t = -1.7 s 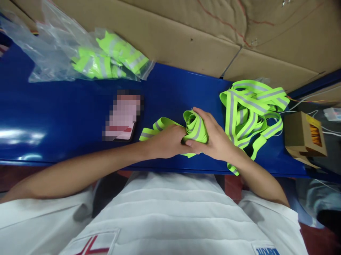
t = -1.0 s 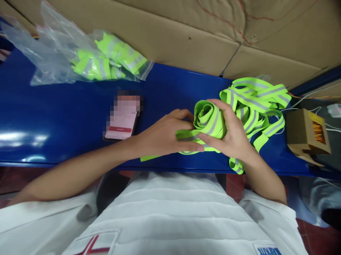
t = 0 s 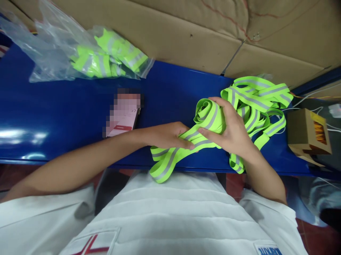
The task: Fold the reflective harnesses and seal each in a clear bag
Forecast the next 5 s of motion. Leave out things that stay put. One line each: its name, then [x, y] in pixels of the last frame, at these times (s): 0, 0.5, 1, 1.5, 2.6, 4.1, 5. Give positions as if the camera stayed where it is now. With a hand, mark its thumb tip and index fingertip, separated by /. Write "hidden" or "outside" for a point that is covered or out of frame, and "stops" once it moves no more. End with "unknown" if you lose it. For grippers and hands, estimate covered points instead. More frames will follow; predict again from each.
neon yellow reflective harness: [206, 125] [204, 131] [202, 128] [198, 127] [195, 125] [196, 126] [205, 134]
left hand: [198, 150]/[189, 151] [200, 156]/[196, 150] [195, 143]/[199, 127] [195, 146]/[198, 119] [197, 138]/[198, 131] [197, 136]/[199, 125] [203, 155]/[196, 156]
right hand: [198, 131]/[208, 100] [204, 129]/[197, 112] [204, 134]/[198, 110] [203, 138]/[190, 114] [192, 127]/[198, 108] [187, 129]/[199, 110] [206, 114]/[197, 112]

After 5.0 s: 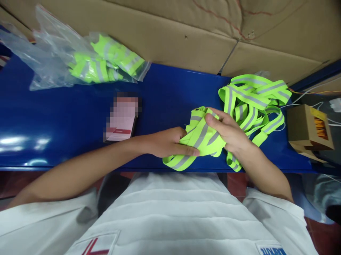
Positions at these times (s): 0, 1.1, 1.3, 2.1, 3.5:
neon yellow reflective harness: [202, 135] [196, 127] [194, 128] [211, 112] [203, 117]
left hand: [201, 155]/[195, 157] [198, 147]/[192, 143] [199, 146]/[191, 150] [195, 133]/[193, 125] [192, 114]/[184, 119]
right hand: [202, 115]/[194, 113] [191, 136]/[195, 110] [191, 136]/[193, 116] [201, 121]/[213, 98] [197, 126]/[210, 105]

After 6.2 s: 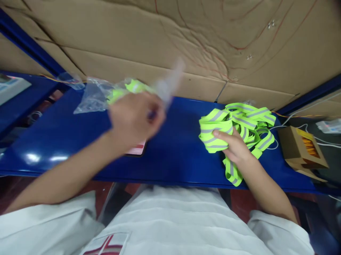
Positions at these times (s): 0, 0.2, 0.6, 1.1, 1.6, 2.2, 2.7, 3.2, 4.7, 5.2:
neon yellow reflective harness: [215, 130] [208, 135] [205, 135] [222, 178] [225, 176] [213, 167] [200, 168] [194, 174] [209, 157] [197, 149]
clear zip bag: hidden [180, 132] [183, 131] [191, 162] [188, 156] [183, 151] [177, 151] hidden [178, 136] [169, 135]
right hand: [209, 133]/[209, 125] [205, 140]/[203, 128] [200, 141]/[200, 129] [226, 187]/[208, 161] [218, 189]/[201, 160] [210, 181]/[196, 154] [202, 181]/[187, 158] [196, 190]/[182, 164] [201, 169]/[196, 144] [192, 157]/[196, 144]

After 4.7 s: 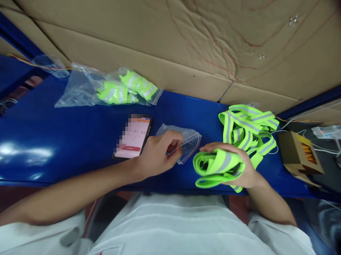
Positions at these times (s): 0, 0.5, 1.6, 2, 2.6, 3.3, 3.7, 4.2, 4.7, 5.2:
neon yellow reflective harness: [218, 168] [201, 154] [199, 151] [207, 146] [198, 143] [194, 148] [195, 148] [189, 134] stops
clear zip bag: [182, 140] [172, 139] [181, 137] [199, 122] [193, 121] [184, 130] [185, 132] [175, 116] [174, 121] [178, 122]
left hand: [178, 145]/[181, 144] [183, 151]/[186, 151] [196, 174]/[200, 174] [195, 154]/[193, 137] [190, 141]/[195, 129] [196, 147]/[196, 133] [198, 149]/[197, 137] [187, 130]/[190, 125] [194, 142]/[194, 132] [199, 148]/[199, 139]
right hand: [208, 180]/[204, 152] [196, 163]/[200, 148] [196, 160]/[203, 145] [203, 149]/[214, 136] [198, 143]/[205, 134] [192, 154]/[201, 130] [192, 150]/[206, 132] [194, 149]/[196, 139] [199, 145]/[195, 142] [193, 153]/[198, 138]

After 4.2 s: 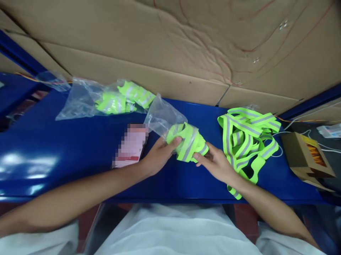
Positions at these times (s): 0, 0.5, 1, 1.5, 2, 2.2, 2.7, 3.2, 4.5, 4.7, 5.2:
neon yellow reflective harness: [186, 142] [186, 144] [187, 144] [186, 144] [182, 142] [184, 140] [184, 137] [195, 157] [181, 175] [182, 177] [180, 178]
clear zip bag: [172, 125] [170, 130] [174, 130] [176, 132] [177, 136] [181, 137] [187, 142] [197, 151] [183, 168] [183, 171] [181, 171]
left hand: [184, 138]/[187, 132] [191, 151]/[191, 139] [196, 158]/[197, 146] [191, 151]/[193, 143] [197, 161]/[197, 151] [198, 164]/[200, 150] [190, 145]/[193, 163] [172, 168]/[175, 135] [185, 139]/[188, 145] [182, 140]/[188, 147] [186, 152]/[188, 148]
right hand: [192, 157]/[194, 146] [196, 153]/[193, 150] [191, 162]/[195, 145] [192, 158]/[195, 147] [190, 156]/[196, 141] [191, 157]/[206, 158] [198, 166]/[206, 147] [213, 158]/[214, 157] [207, 145]/[209, 149] [204, 149]/[203, 151] [208, 152]/[205, 147]

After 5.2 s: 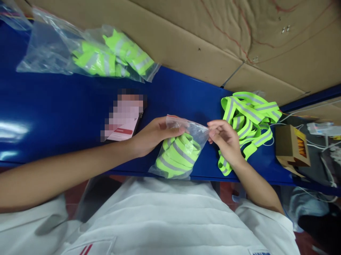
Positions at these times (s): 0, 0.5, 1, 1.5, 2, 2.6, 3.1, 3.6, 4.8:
neon yellow reflective harness: [178, 155] [173, 161] [173, 163] [174, 163] [174, 163] [177, 159] [176, 157] [176, 158] [177, 163]
clear zip bag: [179, 148] [173, 155] [174, 157] [174, 157] [177, 156] [179, 152] [177, 153] [178, 153] [177, 159]
left hand: [189, 129]/[188, 126] [190, 128]/[189, 132] [191, 131]/[189, 136] [190, 131]/[189, 137] [190, 130]/[187, 139] [186, 125]/[187, 128] [185, 124]/[186, 124] [186, 127]/[184, 128] [188, 133]/[187, 134]
right hand: [209, 133]/[207, 127] [202, 144]/[198, 141] [200, 148]/[212, 151] [198, 151]/[196, 144] [208, 144]/[216, 147] [212, 130]/[209, 131] [203, 135]/[206, 137] [203, 136]/[206, 137] [197, 138]/[197, 137]

